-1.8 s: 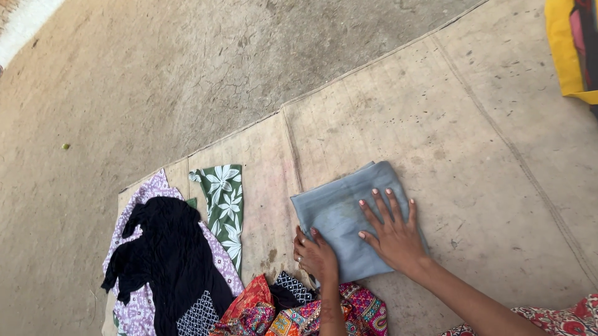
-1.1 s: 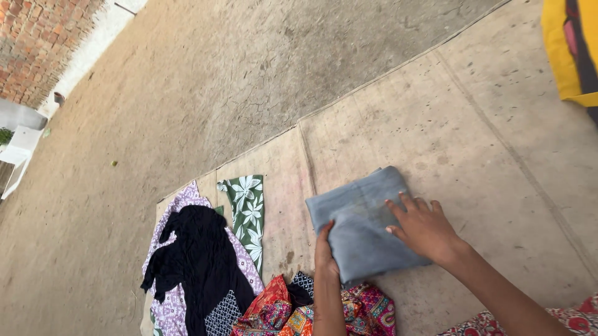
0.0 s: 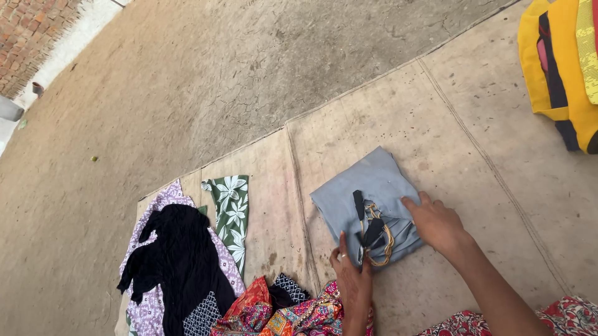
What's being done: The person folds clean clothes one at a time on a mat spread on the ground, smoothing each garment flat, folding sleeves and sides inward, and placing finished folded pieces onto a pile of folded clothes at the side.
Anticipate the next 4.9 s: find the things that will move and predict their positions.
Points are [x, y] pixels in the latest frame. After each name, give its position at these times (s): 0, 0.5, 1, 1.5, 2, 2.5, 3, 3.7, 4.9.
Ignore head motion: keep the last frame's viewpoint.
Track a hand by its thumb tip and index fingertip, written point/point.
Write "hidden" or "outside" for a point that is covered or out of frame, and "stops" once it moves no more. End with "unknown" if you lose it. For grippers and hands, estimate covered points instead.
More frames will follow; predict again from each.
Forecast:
grey folded garment with tassels: [370, 207] [369, 209] [372, 207] [383, 210] [383, 212] [414, 226] outside hidden hidden
left hand: [368, 254]/[339, 232] [340, 230]/[332, 224] [345, 241]/[327, 226] [386, 221]/[353, 205] [371, 259]/[349, 243] [388, 256]/[378, 234] outside outside [276, 332]/[252, 316]
right hand: [426, 220]/[405, 196] [410, 204]/[404, 187] [414, 211]/[409, 187] [392, 217]/[388, 189] [415, 208]/[431, 185] [457, 226]/[452, 207] outside unknown

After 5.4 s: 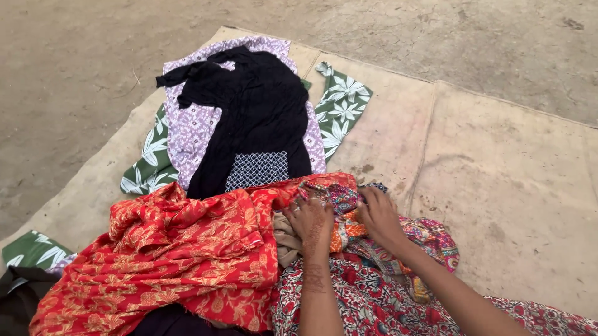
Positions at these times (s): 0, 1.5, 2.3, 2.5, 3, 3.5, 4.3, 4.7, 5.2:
black garment with patterned panel: [260, 121] [274, 123] [310, 146] [317, 155] [240, 204] [177, 243] stops
purple and white patterned tunic: [196, 131] [196, 131] [196, 131] [196, 131] [196, 131] [196, 131] [255, 103] [277, 113] [394, 145]
red garment with gold floral print: [178, 257] [178, 257] [178, 257] [178, 257] [178, 257] [230, 221] [243, 208] stops
multicolored pink and orange printed garment: [360, 229] [382, 250] stops
left hand: [330, 205]/[308, 191] [341, 196]/[331, 161] [341, 207]/[354, 168] [357, 197]/[353, 171] [249, 238]/[201, 229] [268, 245]/[263, 235] [328, 179]/[322, 162] [340, 196]/[320, 169] [343, 213]/[326, 178]
right hand: [361, 204]/[361, 188] [367, 171]/[364, 171] [422, 225]/[405, 220] [400, 224]/[404, 190] [249, 204]/[228, 169] [230, 235]/[214, 227] [328, 175]/[328, 173] [363, 154]/[365, 156] [535, 138]/[551, 140]

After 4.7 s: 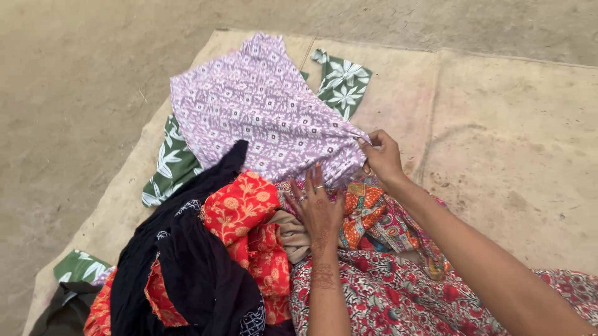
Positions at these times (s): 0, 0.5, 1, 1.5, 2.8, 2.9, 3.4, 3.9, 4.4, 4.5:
purple and white patterned tunic: [262, 117] [394, 127] [527, 166] [567, 183] [562, 211] [568, 212] [510, 208] [471, 178] [471, 174] [476, 172]
left hand: [343, 190]/[317, 166] [348, 208]/[325, 175] [457, 196]/[464, 160] [593, 163]/outside [472, 208]/[451, 197] [467, 206]/[451, 198] [373, 185]/[371, 192] [359, 179]/[352, 158] [403, 191]/[380, 167] [411, 200]/[392, 182]
right hand: [361, 142]/[363, 144] [547, 94]/[565, 94] outside outside outside outside outside [428, 212]/[434, 170] [528, 128]/[514, 140] [517, 117]/[501, 132]

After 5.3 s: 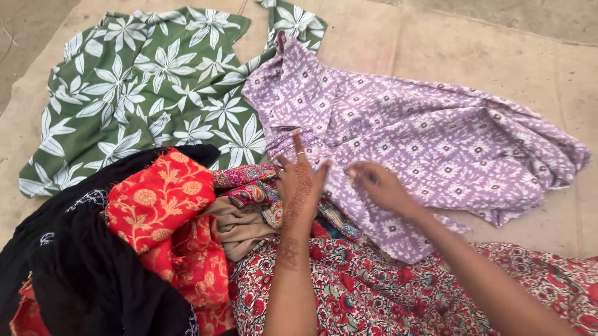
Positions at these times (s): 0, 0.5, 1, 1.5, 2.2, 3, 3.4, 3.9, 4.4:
purple and white patterned tunic: [406, 145] [414, 151] [399, 141] [393, 140] [410, 145] [441, 171] [439, 172] [406, 173] [403, 166]
left hand: [329, 162]/[290, 134] [275, 151]/[267, 153] [237, 133]/[190, 139] [219, 141]/[201, 121] [364, 195]/[362, 191] [362, 193]/[365, 184] [360, 211]/[367, 199] [360, 225]/[352, 218] [385, 219]/[373, 211]
right hand: [355, 179]/[353, 172] [288, 209]/[282, 181] [331, 191]/[352, 149] [343, 157]/[335, 144] [492, 207]/[488, 189] outside outside [520, 257]/[528, 246] [491, 241]/[533, 237]

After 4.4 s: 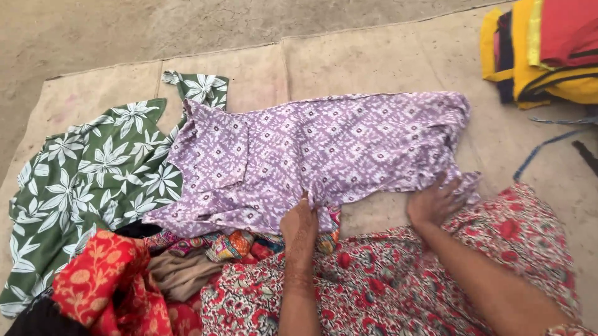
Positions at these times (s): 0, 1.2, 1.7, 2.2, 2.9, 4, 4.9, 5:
purple and white patterned tunic: [322, 154] [327, 148] [342, 152] [336, 27] [357, 134] [375, 127] [339, 129] [332, 127]
left hand: [316, 205]/[307, 203] [296, 202]/[293, 188] [293, 182]/[296, 172] [240, 72]/[244, 31] [269, 186]/[272, 180] [274, 202]/[279, 180] [253, 169]/[248, 152] [233, 169]/[212, 152]
right hand: [420, 186]/[448, 168] [424, 197]/[443, 172] [534, 156]/[523, 150] unknown

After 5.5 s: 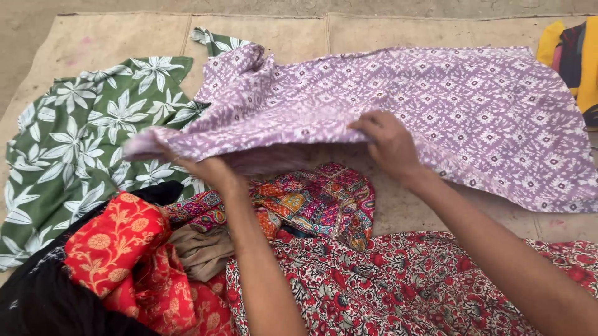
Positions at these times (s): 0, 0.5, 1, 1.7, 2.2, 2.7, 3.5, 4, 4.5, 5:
purple and white patterned tunic: [374, 117] [383, 138] [403, 147] [420, 144] [419, 139] [418, 136] [413, 146] [424, 144] [425, 141] [421, 155]
left hand: [187, 147]/[172, 141] [197, 204]/[173, 200] [331, 203]/[317, 173] [345, 211]/[322, 186] [362, 208]/[380, 194] [359, 189]/[361, 181] [363, 216]/[372, 205] [375, 208]/[397, 194] [384, 213]/[404, 202] [373, 231]/[402, 217]
right hand: [368, 133]/[355, 128] [383, 211]/[370, 197] [412, 222]/[422, 196] [520, 212]/[512, 202] [535, 198]/[530, 180] [495, 220]/[500, 193] [546, 221]/[535, 210] [521, 230]/[526, 196] [586, 206]/[583, 188] [597, 237]/[594, 221]

